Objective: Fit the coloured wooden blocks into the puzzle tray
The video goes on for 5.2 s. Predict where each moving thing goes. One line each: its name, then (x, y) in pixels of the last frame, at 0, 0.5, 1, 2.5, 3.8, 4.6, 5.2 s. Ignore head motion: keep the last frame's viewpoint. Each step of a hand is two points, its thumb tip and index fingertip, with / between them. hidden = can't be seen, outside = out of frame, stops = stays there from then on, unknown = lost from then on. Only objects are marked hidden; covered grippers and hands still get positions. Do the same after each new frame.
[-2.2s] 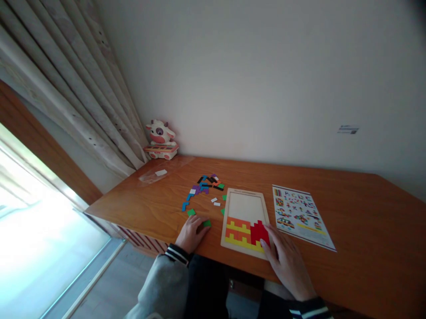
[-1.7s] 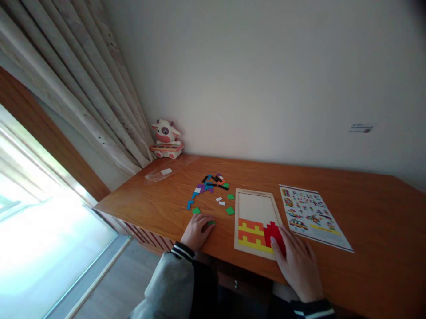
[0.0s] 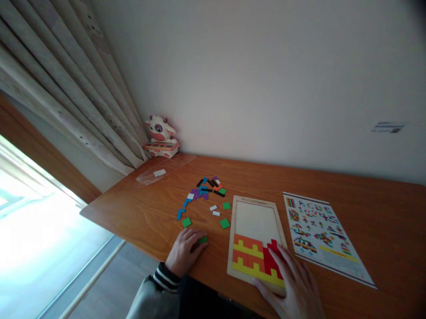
green square block: (202, 240) (197, 200) hidden hidden hidden hidden (204, 215)
black bar block: (205, 190) (205, 190) (213, 195) (218, 202) stops
left hand: (207, 243)/(207, 236) (202, 201)/(202, 196) (213, 207)/(213, 197) (214, 211)/(215, 201) (210, 223)/(215, 211) (214, 216)/(216, 211) (226, 221)/(229, 215)
right hand: (259, 279)/(272, 248) (260, 280)/(274, 248) (261, 277)/(274, 247) (261, 276)/(274, 247) (262, 275)/(276, 248) (272, 269)/(289, 247) (272, 270)/(288, 247)

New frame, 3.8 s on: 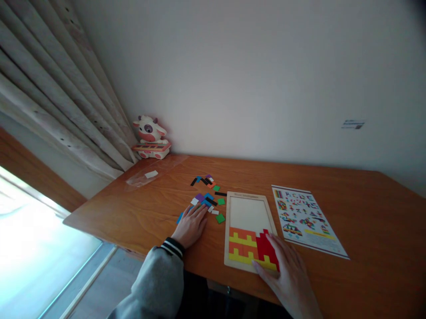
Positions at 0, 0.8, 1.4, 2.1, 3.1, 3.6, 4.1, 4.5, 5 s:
purple notched block: hidden hidden (225, 221) (256, 225) (259, 225) (259, 226) (259, 227) (259, 227) (259, 231)
left hand: (206, 219)/(210, 208) (209, 212)/(210, 207) (221, 215)/(223, 210) (248, 236)/(261, 231) (248, 238)/(265, 224) (246, 241)/(267, 227) (249, 239)/(264, 226) (254, 238)/(264, 233) (257, 241)/(264, 235)
right hand: (257, 261)/(267, 235) (265, 254)/(279, 232) (265, 254)/(278, 233) (264, 254)/(276, 234) (264, 254)/(274, 234) (265, 253)/(274, 234) (264, 253)/(274, 234) stops

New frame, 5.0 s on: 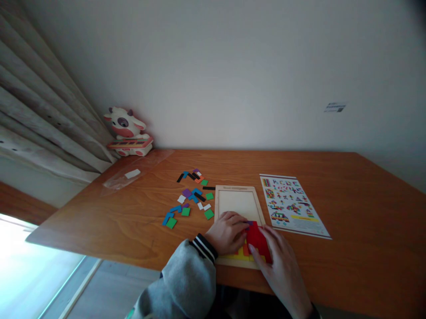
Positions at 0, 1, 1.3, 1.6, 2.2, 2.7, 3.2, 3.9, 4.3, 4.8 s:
left hand: (246, 235)/(253, 227) (238, 247)/(243, 232) (239, 247)/(243, 233) (238, 248)/(242, 233) (220, 248)/(225, 236) (219, 255)/(222, 238) (218, 254)/(222, 237) (221, 262)/(225, 241) (188, 228)/(193, 219) (176, 229)/(181, 223)
right hand: (252, 246)/(260, 228) (248, 251)/(252, 231) (245, 255)/(243, 231) (246, 257)/(244, 234) (247, 256)/(248, 233) (250, 253)/(255, 229) (250, 252)/(256, 229) (252, 250)/(257, 228) unknown

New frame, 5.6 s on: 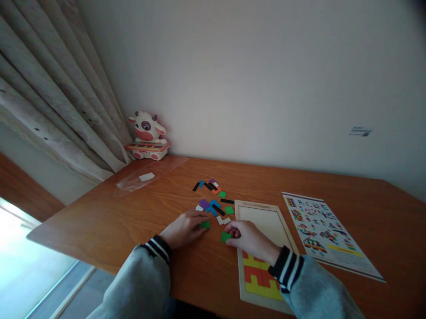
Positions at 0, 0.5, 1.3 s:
green square block: (205, 225) (205, 226) (214, 227)
green square block: (229, 210) (230, 210) (240, 208)
left hand: (206, 230)/(212, 225) (205, 229)/(209, 225) (216, 232)/(219, 223)
right hand: (227, 241)/(226, 234) (232, 216)/(235, 215) (238, 213)/(239, 208)

